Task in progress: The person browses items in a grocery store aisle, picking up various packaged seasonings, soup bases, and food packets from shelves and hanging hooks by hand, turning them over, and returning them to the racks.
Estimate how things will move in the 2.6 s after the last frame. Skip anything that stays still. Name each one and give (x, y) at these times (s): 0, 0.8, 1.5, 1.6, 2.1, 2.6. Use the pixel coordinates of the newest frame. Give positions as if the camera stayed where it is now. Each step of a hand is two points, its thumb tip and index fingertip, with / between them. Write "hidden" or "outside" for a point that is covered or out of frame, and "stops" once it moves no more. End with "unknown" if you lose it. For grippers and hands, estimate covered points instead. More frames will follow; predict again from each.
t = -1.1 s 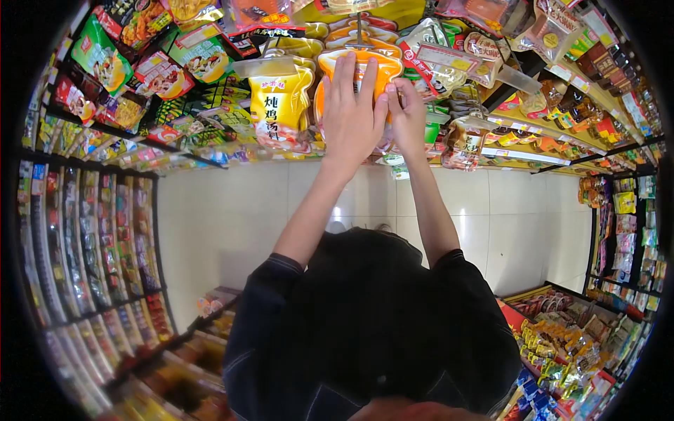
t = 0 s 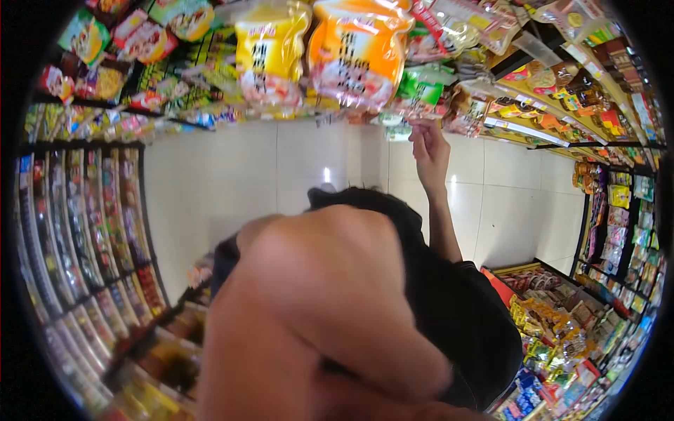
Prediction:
white and red seasoning packet: (451, 23) (451, 23) (451, 23) (451, 23) (461, 40) (465, 94)
left hand: (399, 365)/(401, 362) (390, 410)/(396, 397) (387, 223)/(377, 228) (386, 223)/(377, 228) (382, 220)/(376, 223) (362, 132)/(359, 132)
right hand: (414, 133)/(412, 128) (372, 169)/(369, 165) (456, 66)/(483, 47) (447, 49)/(478, 29) (468, 68)/(482, 53) (467, 131)/(478, 119)

